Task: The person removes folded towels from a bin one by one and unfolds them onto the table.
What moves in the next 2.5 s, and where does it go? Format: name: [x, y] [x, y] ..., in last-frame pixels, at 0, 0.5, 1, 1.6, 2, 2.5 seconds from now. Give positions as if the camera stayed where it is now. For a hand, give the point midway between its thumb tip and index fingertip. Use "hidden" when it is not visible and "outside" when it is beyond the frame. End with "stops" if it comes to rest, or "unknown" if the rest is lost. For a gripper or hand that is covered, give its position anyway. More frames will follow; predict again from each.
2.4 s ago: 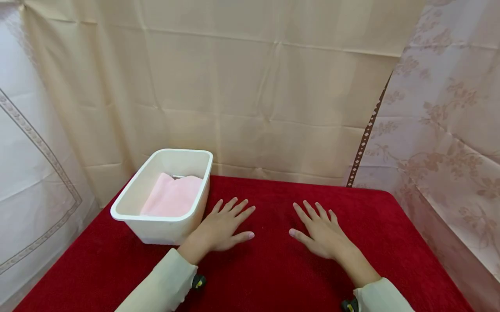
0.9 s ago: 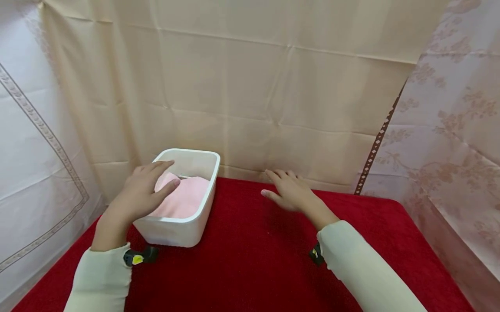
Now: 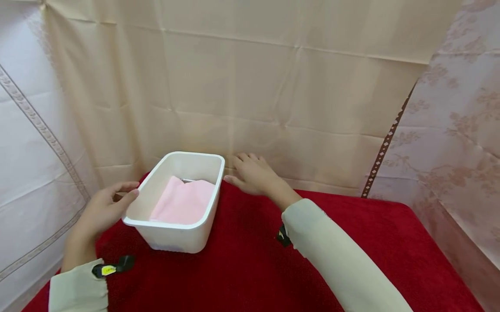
left hand: [141, 188] [137, 194] stops
right hand: [228, 168] [206, 165] [189, 171] [190, 177] [188, 179] [188, 183]

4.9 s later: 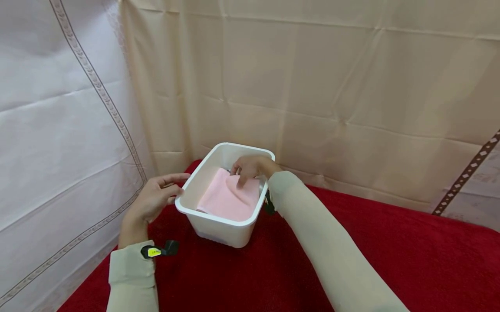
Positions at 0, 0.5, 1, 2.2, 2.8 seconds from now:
pink towel: [230, 196] [229, 196] [229, 195] [232, 183] [233, 165]
right hand: [236, 183] [235, 182] [232, 178] [229, 161] [229, 142]

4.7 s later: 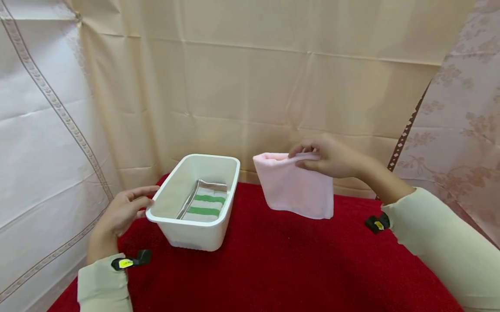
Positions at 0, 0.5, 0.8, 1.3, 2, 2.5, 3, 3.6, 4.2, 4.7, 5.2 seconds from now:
pink towel: [296, 185] [315, 212] [326, 228] [344, 250] [342, 233] [338, 233] stops
left hand: [159, 195] [160, 195] [160, 195] [160, 195] [160, 196] [160, 196] [160, 196] [160, 195] [161, 186] [200, 176] [261, 181]
right hand: [295, 162] [316, 192] [327, 208] [350, 232] [344, 207] [340, 206] [341, 211] [340, 214] stops

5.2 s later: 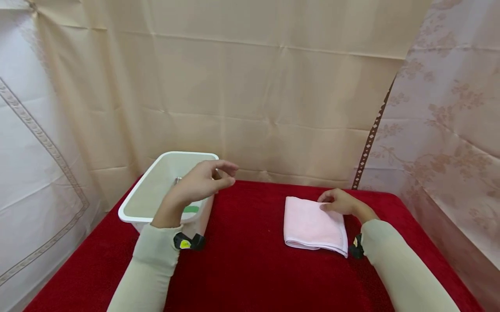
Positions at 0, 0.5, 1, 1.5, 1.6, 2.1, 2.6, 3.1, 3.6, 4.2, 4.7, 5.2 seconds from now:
pink towel: [315, 225] [315, 225] [315, 225] [315, 225] [315, 225] [315, 224] [318, 225] [318, 222] [323, 226] [327, 240] [327, 244] [327, 244]
left hand: [237, 176] [285, 198] [296, 211] [287, 210] [288, 211] [290, 220] [293, 220] [292, 218] [295, 223] [300, 238] [299, 245] [298, 245]
right hand: [320, 206] [323, 207] [328, 206] [336, 209] [336, 211] [333, 224] [337, 232] [339, 227] [344, 227] [351, 242] [352, 252] [355, 249]

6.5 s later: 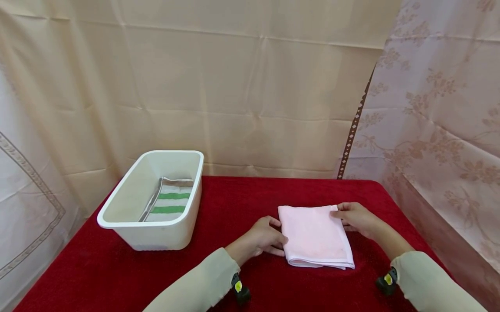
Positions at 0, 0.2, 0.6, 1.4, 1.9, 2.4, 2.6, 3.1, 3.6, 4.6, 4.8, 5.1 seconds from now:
pink towel: [315, 235] [314, 235] [314, 234] [316, 235] [315, 236] [318, 237] [318, 237] [318, 238] [316, 238] [308, 236] [303, 235] [294, 234]
left hand: [287, 233] [287, 234] [286, 234] [297, 217] [314, 209] [327, 210] [327, 214] [326, 216] [318, 215] [279, 206] [269, 203] [253, 199]
right hand: [331, 215] [332, 220] [331, 220] [334, 226] [337, 227] [337, 229] [337, 228] [339, 220] [332, 227] [330, 232] stops

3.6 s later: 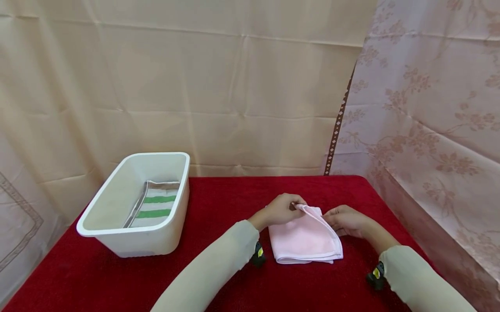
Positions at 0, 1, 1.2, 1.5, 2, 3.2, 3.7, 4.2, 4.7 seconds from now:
pink towel: [305, 235] [296, 233] [291, 232] [282, 232] [283, 233] [267, 236] stops
left hand: [306, 212] [267, 205] [257, 201] [240, 199] [246, 214] [210, 233] [208, 238] [209, 242] [216, 251]
right hand: [320, 223] [318, 228] [318, 228] [318, 227] [318, 227] [318, 228] [319, 228] [318, 232] [319, 245]

